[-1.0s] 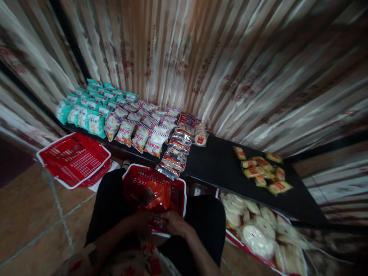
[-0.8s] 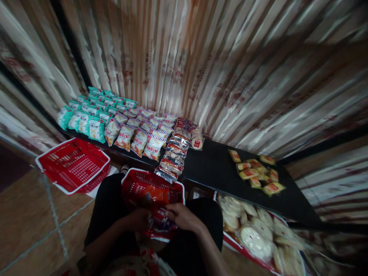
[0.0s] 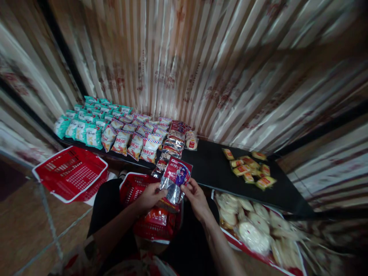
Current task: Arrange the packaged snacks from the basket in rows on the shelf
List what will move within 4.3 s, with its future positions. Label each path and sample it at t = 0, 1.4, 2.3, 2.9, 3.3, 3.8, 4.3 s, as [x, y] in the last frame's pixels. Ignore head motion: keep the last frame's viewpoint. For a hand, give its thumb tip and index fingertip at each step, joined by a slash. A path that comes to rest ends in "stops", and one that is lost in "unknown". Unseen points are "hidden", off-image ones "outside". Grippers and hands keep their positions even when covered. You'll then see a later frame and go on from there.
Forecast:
red and silver foil snack packet: [174, 184] [176, 148] [174, 144] stops
left hand: [170, 191]/[170, 191] [170, 155]/[168, 150] [172, 151]/[170, 147] [172, 152]/[170, 148] stops
right hand: [182, 186]/[182, 179] [181, 144]/[183, 140] [177, 137]/[178, 135] [170, 138]/[173, 133] stops

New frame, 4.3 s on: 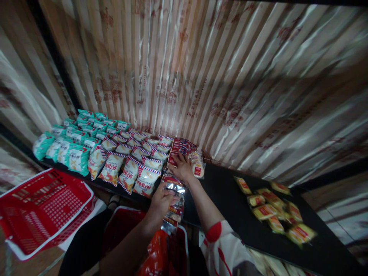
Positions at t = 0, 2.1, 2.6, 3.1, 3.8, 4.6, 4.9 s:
red and silver foil snack packet: hidden hidden hidden outside [173, 272] [170, 227] [170, 225]
left hand: [175, 191]/[169, 182] outside outside [138, 261]/outside [166, 275]/[162, 268] [164, 235]/[161, 232] [165, 228]/[161, 228]
right hand: [169, 164]/[173, 156] outside outside unknown

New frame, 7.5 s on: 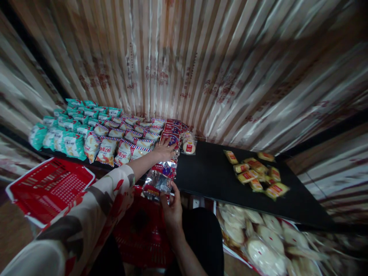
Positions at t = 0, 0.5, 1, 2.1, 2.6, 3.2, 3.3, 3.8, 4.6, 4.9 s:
red and silver foil snack packet: [160, 180] [162, 182] [169, 185] [188, 183] [187, 188] [179, 178] [177, 177] [171, 171] [169, 169] [168, 168]
right hand: [164, 190]/[172, 182] [168, 191]/[173, 185] [175, 200]/[178, 192] [192, 196]/[188, 193] [196, 199]/[191, 194] [187, 188]/[182, 184] [185, 186]/[180, 181] [177, 179]/[175, 172] [173, 177]/[169, 173] [180, 168]/[178, 167]

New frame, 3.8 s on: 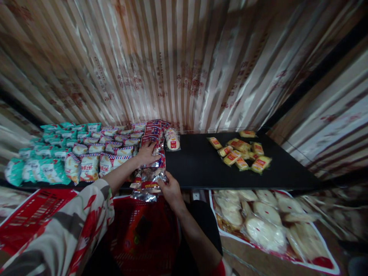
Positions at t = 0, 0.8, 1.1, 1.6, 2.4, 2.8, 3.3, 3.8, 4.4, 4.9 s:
red and silver foil snack packet: [153, 172] [151, 171] [151, 170] [150, 149] stops
red and silver foil snack packet: hidden hidden hidden hidden hidden hidden hidden hidden [165, 228] [171, 222]
left hand: [160, 156]/[156, 143] [160, 156]/[157, 143] [160, 156]/[157, 143] [159, 156]/[156, 143] [160, 156]/[155, 142] [158, 152]/[157, 145] [126, 229]/[131, 228] [148, 258]/[152, 261] [147, 269]/[147, 275] [146, 264]/[147, 267]
right hand: [159, 178]/[158, 172] [155, 178]/[152, 175] [161, 167]/[161, 166] [161, 161]/[160, 161] [163, 162]/[166, 162] [169, 182]/[171, 180] unknown

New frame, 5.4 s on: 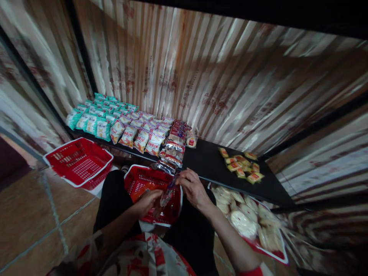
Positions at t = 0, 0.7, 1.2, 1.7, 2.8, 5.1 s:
red and silver foil snack packet: [169, 191] [184, 173] [185, 164] [184, 141] [178, 141] [185, 137]
left hand: [164, 193]/[167, 196] [178, 175]/[177, 170] [181, 165]/[175, 157] [174, 151]/[174, 143] [174, 151]/[175, 146] [193, 153]/[198, 150]
right hand: [182, 183]/[174, 185] [191, 161]/[191, 155] [189, 159]/[188, 158] [188, 140]/[192, 137] [178, 141]/[181, 137] [195, 138]/[192, 137]

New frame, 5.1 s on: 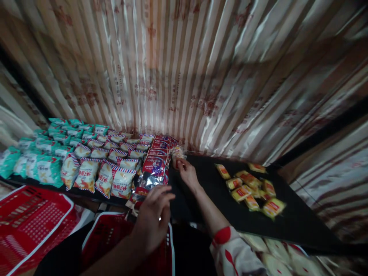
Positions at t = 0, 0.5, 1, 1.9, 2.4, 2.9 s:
red and silver foil snack packet: [153, 176] [156, 163] stops
small white snack packs with red labels: [178, 156] [179, 153] [179, 153] [178, 153] [179, 154] [197, 157]
left hand: [166, 205]/[176, 197] [164, 170]/[161, 159] [162, 171]/[160, 161] stops
right hand: [178, 162]/[175, 159] [171, 146]/[169, 146] unknown

